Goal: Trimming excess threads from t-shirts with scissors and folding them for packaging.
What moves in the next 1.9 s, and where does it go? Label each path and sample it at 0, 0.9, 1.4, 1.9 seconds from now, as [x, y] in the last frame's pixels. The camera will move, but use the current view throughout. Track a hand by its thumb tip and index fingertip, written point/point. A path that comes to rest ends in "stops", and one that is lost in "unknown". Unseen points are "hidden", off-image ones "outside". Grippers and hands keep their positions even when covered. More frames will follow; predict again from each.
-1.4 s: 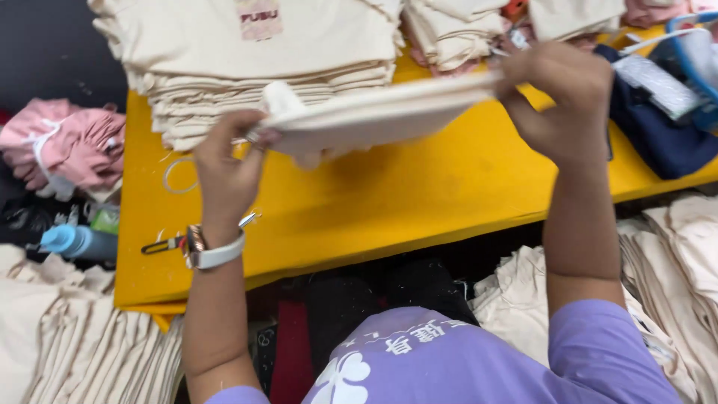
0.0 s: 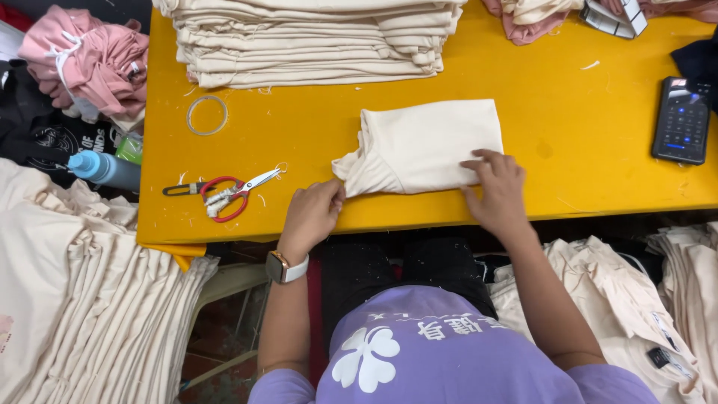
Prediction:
left hand: [346, 206]/[344, 197] [318, 152]/[315, 149] [358, 199]/[348, 201] [341, 178]/[329, 174]
right hand: [463, 189]/[461, 170] [373, 204]/[371, 202] [369, 181]/[372, 188] [363, 180]/[370, 179]

